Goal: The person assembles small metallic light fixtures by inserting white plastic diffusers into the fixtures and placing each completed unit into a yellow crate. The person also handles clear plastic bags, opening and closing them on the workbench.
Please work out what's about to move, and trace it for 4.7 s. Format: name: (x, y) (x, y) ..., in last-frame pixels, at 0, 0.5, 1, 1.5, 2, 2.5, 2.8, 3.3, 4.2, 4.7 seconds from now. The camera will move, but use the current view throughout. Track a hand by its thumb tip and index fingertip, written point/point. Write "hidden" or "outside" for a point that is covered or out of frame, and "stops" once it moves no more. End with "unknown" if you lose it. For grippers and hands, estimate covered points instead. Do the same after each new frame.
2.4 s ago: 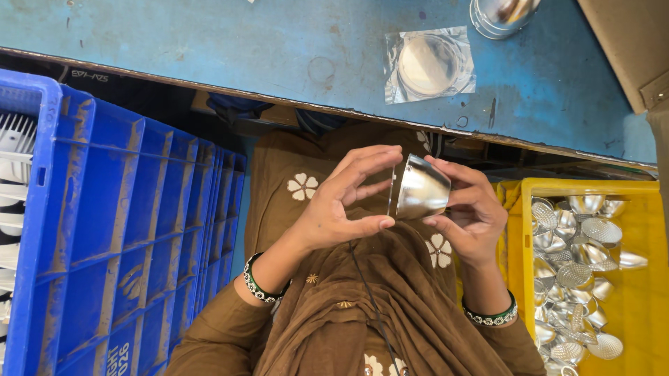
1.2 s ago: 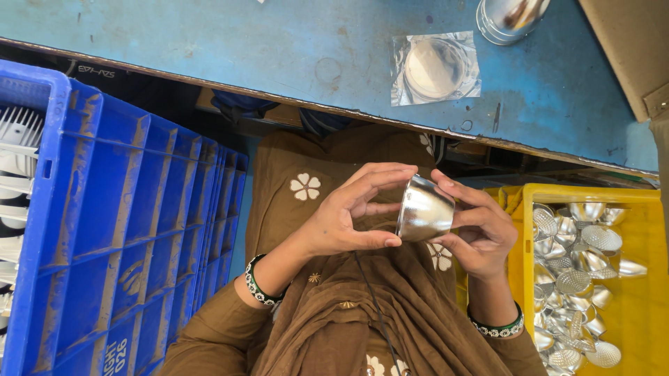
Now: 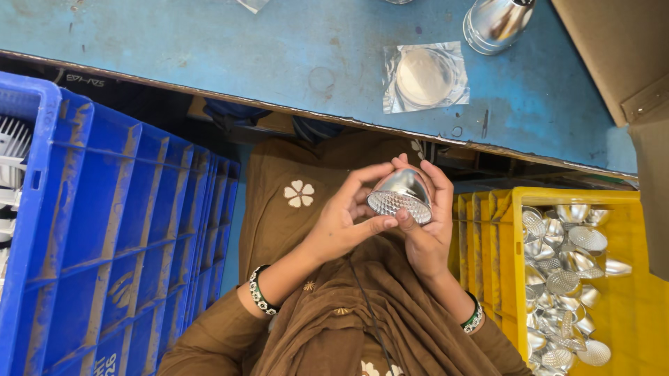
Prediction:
silver cone reflector: (401, 195) (403, 208) (392, 196) (397, 209) (560, 230) hidden hidden hidden hidden hidden
silver cone reflector: (501, 20) (501, 20) (501, 20) (501, 20) (501, 20) (501, 20) (501, 20) (501, 20) (514, 21) (534, 158)
clear round lens disc: (398, 207) (403, 217) (389, 207) (395, 221) (558, 230) hidden hidden hidden hidden hidden
clear round lens disc: hidden hidden hidden hidden hidden hidden (441, 65) (423, 33) (406, 129) (424, 142)
left hand: (394, 222)/(389, 165) (394, 219)/(400, 179) (389, 203)/(393, 179) (399, 225)/(404, 202) (411, 213)/(423, 189) (411, 182)/(418, 163) (439, 100)/(455, 34) (430, 76)/outside (415, 167)/(424, 90) (404, 150)/(392, 102)
right hand: (400, 210)/(423, 164) (404, 219)/(413, 199) (419, 213)/(420, 195) (405, 223)/(414, 199) (582, 231)/(584, 224) (539, 231)/(537, 229) (533, 225)/(532, 223) (529, 112)/(536, 103) (508, 38)/(537, 26) (552, 167)/(520, 161)

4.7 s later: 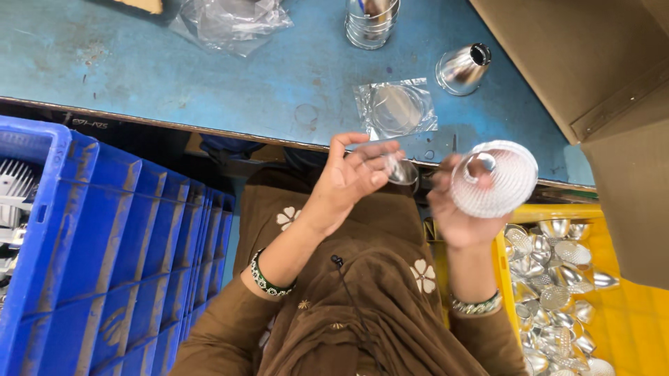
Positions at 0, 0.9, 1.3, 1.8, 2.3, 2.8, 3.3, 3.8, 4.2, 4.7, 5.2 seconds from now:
silver cone reflector: (493, 179) (426, 206) (422, 216) (421, 225) (414, 220) (401, 210) (401, 217) (402, 212) (383, 220) (403, 229) hidden
clear round lens disc: (398, 170) (400, 210) (400, 219) (401, 228) (396, 221) (397, 216) (402, 232) (402, 228) (386, 232) (399, 239) hidden
left hand: (381, 178)/(368, 137) (395, 248)/(401, 188) (397, 258)/(407, 197) (396, 267)/(405, 202) (395, 262)/(401, 199) (402, 228)/(429, 217) (390, 240)/(392, 196) (396, 241)/(391, 196) (385, 233)/(391, 207) (398, 239)/(398, 201) (388, 228)/(390, 198)
right hand: (512, 185)/(485, 182) (428, 235)/(440, 221) (421, 248)/(434, 232) (420, 255)/(434, 237) (416, 246)/(441, 217) (395, 220)/(416, 179) (408, 241)/(417, 205) (427, 228)/(428, 214) (411, 236)/(414, 213) (411, 226)/(418, 213) (538, 263)/(545, 267)

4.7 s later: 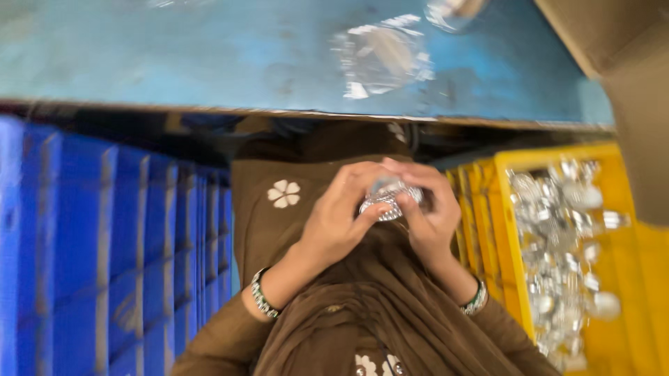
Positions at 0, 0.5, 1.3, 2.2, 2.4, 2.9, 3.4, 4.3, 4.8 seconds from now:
silver cone reflector: (456, 9) (456, 9) (456, 9) outside (453, 1) (379, 161) (384, 171) (347, 175) (364, 178)
clear round lens disc: hidden hidden (381, 45) (330, 151) (333, 154) (362, 164) (371, 171) (351, 175) (371, 186)
left hand: (389, 206)/(383, 165) (377, 195)/(377, 161) (370, 81)/(378, 13) (331, 178)/(321, 109) (337, 190)/(327, 119) (360, 201)/(352, 137) (372, 207)/(365, 145) (367, 204)/(373, 169) (367, 205)/(351, 153)
right hand: (402, 191)/(408, 175) (542, 205)/(550, 207) (534, 169)/(536, 164) (445, 7)/outside (460, 27)/outside (394, 183)/(410, 148) (395, 185)/(409, 153) (366, 203)/(387, 155) (369, 192)/(387, 158)

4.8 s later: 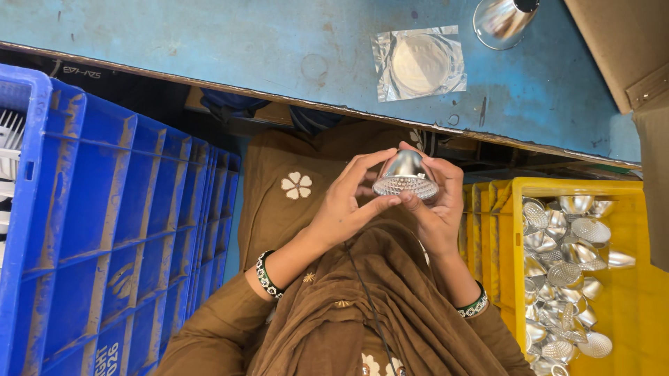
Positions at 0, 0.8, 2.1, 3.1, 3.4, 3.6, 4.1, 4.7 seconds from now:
silver cone reflector: (406, 175) (389, 181) hidden hidden hidden hidden hidden hidden
silver cone reflector: (505, 20) (505, 20) (505, 20) (505, 20) (527, 16) (560, 36) (587, 49) (587, 52)
clear round lens disc: (405, 187) (390, 193) hidden hidden hidden hidden hidden hidden
clear round lens disc: hidden hidden hidden (411, 42) (397, 101) (418, 73) (426, 55) (432, 55)
left hand: (397, 204)/(391, 151) (398, 198)/(401, 169) (400, 182)/(379, 189) (423, 89)/outside (405, 137)/(409, 68) (431, 117)/(446, 39) (409, 89)/(447, 29) (433, 85)/(439, 23)
right hand: (402, 192)/(425, 162) (424, 194)/(420, 180) (575, 243)/(590, 248) (525, 35)/outside (521, 34)/(549, 22) (558, 48)/(567, 55) (599, 66)/(589, 75) (599, 71)/(590, 79)

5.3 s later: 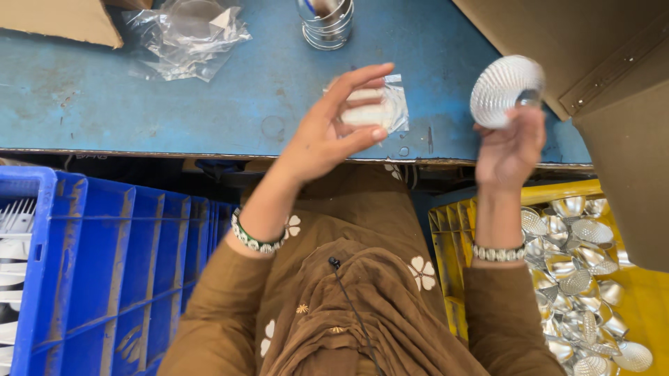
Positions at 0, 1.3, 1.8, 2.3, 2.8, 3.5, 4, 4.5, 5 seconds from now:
silver cone reflector: (507, 92) (399, 174) (390, 186) (389, 192) (382, 194) (376, 209) (369, 211) (368, 211) (375, 212)
clear round lens disc: (380, 102) (358, 180) (373, 190) (375, 195) (371, 198) (380, 218) (374, 222) (377, 225) (379, 224)
left hand: (380, 136)/(379, 68) (364, 213)/(353, 151) (380, 225)/(374, 167) (379, 229)/(373, 172) (377, 235)/(371, 176) (377, 233)/(366, 187) (367, 230)/(367, 191) (376, 232)/(378, 203) (361, 221)/(371, 200)
right hand: (540, 114)/(517, 114) (420, 187)/(413, 175) (404, 208)/(409, 203) (402, 212)/(406, 206) (397, 216)/(413, 188) (384, 221)/(393, 186) (381, 227)/(394, 194) (394, 232)/(401, 211) (386, 229)/(404, 211)

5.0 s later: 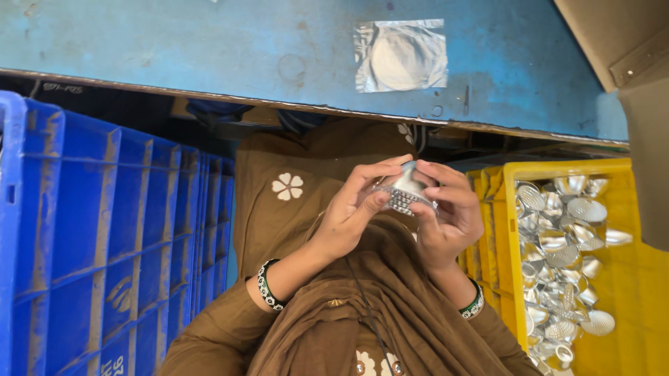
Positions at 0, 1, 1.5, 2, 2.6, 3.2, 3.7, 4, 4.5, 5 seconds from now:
silver cone reflector: (406, 189) (390, 195) (392, 197) (395, 205) (429, 207) hidden hidden hidden hidden hidden
silver cone reflector: hidden hidden hidden hidden hidden hidden hidden outside outside (474, 61)
clear round lens disc: (403, 201) (393, 212) (397, 211) (396, 217) (429, 208) hidden hidden hidden hidden hidden
clear round lens disc: hidden hidden hidden hidden hidden (412, 60) outside (302, 20) (309, 21) (371, 114)
left hand: (384, 196)/(397, 173) (405, 224)/(409, 197) (405, 220)/(411, 197) (399, 226)/(398, 190) (401, 203)/(391, 156) (412, 98)/(426, 29) (413, 40)/outside (309, 27)/outside (327, 54)/outside (370, 130)/(357, 92)
right hand: (412, 208)/(434, 190) (408, 215)/(414, 208) (411, 217)/(419, 209) (411, 220)/(411, 203) (450, 194)/(442, 178) (547, 217)/(564, 214) (539, 199)/(544, 192) (470, 116)/(474, 107) outside (504, 102)/(481, 92)

